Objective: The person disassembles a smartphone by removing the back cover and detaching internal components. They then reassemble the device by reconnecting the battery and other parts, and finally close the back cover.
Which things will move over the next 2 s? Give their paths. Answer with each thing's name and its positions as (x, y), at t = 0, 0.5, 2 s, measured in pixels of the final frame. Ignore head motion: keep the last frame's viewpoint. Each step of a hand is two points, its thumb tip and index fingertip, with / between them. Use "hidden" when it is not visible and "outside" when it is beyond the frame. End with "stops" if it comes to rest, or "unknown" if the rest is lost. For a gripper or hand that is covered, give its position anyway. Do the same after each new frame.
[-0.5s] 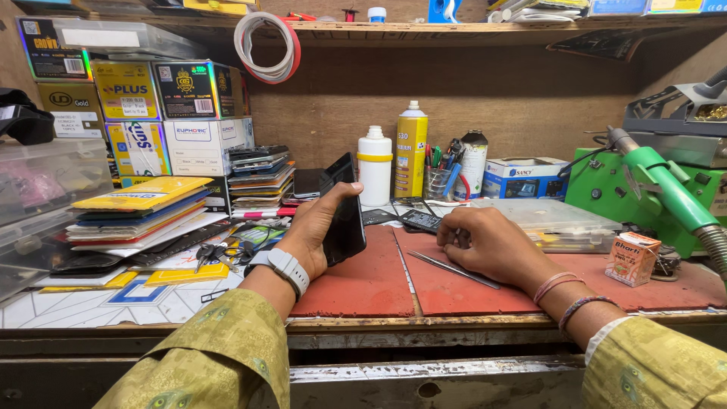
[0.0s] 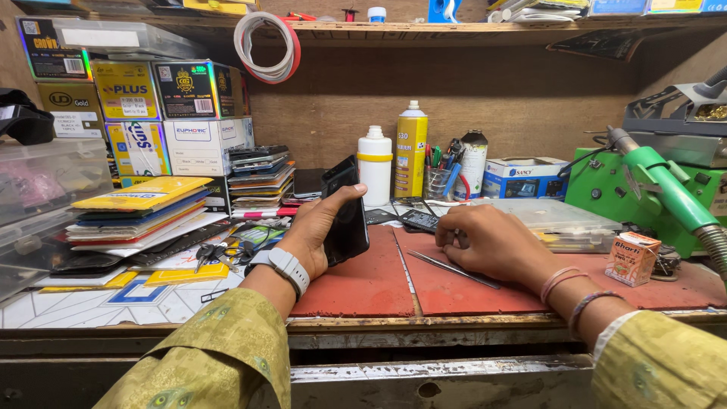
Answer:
right hand: (448, 249)/(445, 242) (531, 238)/(539, 226) (582, 210)/(583, 200)

